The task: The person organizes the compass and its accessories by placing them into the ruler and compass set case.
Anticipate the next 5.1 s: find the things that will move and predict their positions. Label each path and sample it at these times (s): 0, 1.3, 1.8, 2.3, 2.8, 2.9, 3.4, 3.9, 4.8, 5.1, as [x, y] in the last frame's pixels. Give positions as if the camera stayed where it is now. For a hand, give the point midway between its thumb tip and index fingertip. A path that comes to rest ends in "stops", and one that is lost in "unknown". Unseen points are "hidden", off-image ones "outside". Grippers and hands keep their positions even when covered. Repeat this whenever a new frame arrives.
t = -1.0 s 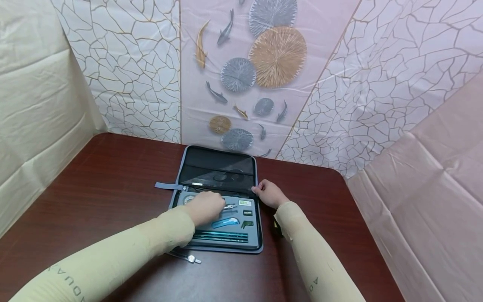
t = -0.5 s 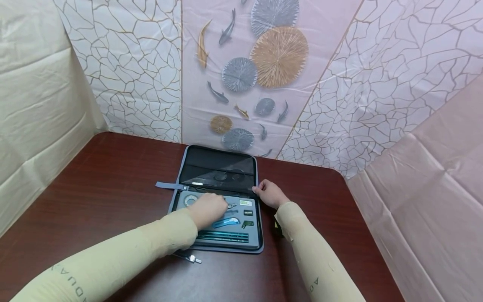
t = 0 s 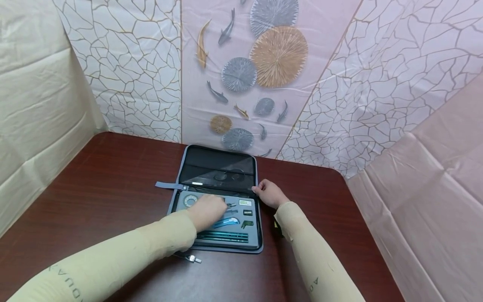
silver metal compass: [230, 206] [208, 210] stops
silver metal divider compass: [186, 258] [186, 258] [186, 258] [186, 258] [186, 258] [186, 258] [149, 254] [151, 254] [148, 258] [147, 260]
left hand: [224, 213] [192, 199] [180, 190] [183, 189] stops
right hand: [261, 189] [261, 189] [261, 189] [251, 190] [204, 231] [200, 238] [187, 256] [189, 256] [193, 257] [200, 251]

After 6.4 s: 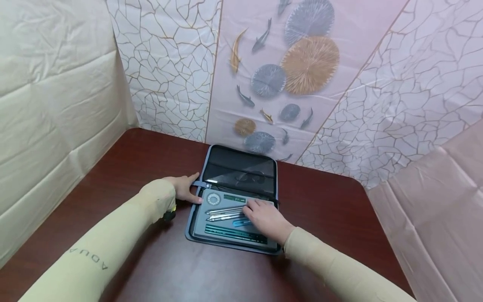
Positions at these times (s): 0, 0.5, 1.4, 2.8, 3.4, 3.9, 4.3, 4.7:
right hand: [250, 214] [250, 214] [249, 216] [280, 186] [281, 199] stops

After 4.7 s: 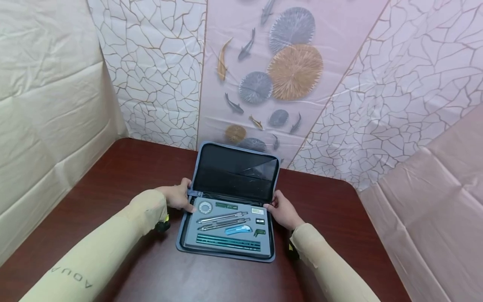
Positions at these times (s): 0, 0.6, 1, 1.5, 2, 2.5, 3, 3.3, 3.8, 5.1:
blue zippered drafting set case: [231, 203] [231, 209] [230, 217] [232, 225] [231, 225] [232, 226] [233, 219] stops
left hand: [200, 195] [199, 197] [199, 198] [196, 205] [196, 195] [203, 201] [205, 194] stops
right hand: [273, 202] [273, 203] [275, 205] [277, 211] [276, 209] [279, 207] [279, 200] [280, 198] [279, 197] [278, 211]

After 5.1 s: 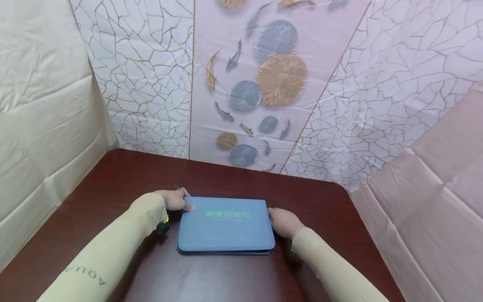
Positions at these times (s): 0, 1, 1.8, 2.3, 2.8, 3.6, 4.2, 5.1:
right hand: [271, 215] [271, 218] [274, 221] [272, 220] [275, 224] [279, 237] [283, 248] [280, 260]

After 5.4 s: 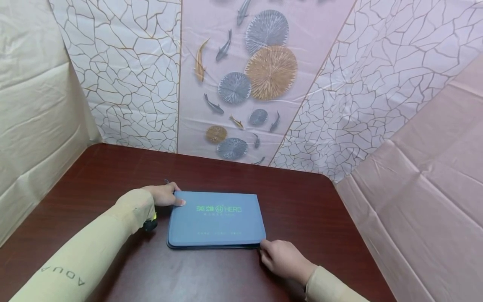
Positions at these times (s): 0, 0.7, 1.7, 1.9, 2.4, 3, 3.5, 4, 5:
right hand: [269, 252] [254, 253] [222, 254] [217, 255] [201, 256] [190, 255] [185, 253] [196, 246] [262, 214]

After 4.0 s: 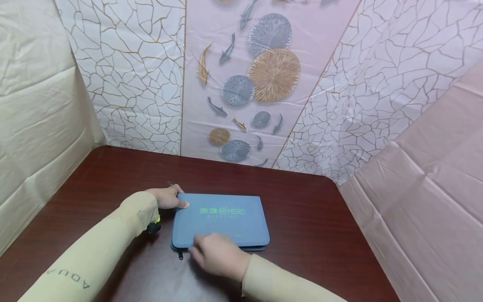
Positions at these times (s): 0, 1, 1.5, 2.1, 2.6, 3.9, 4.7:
left hand: [191, 200] [193, 198] [185, 210] [191, 239] [180, 248] [171, 235] [174, 218]
right hand: [200, 248] [266, 216] [266, 217] [263, 218] stops

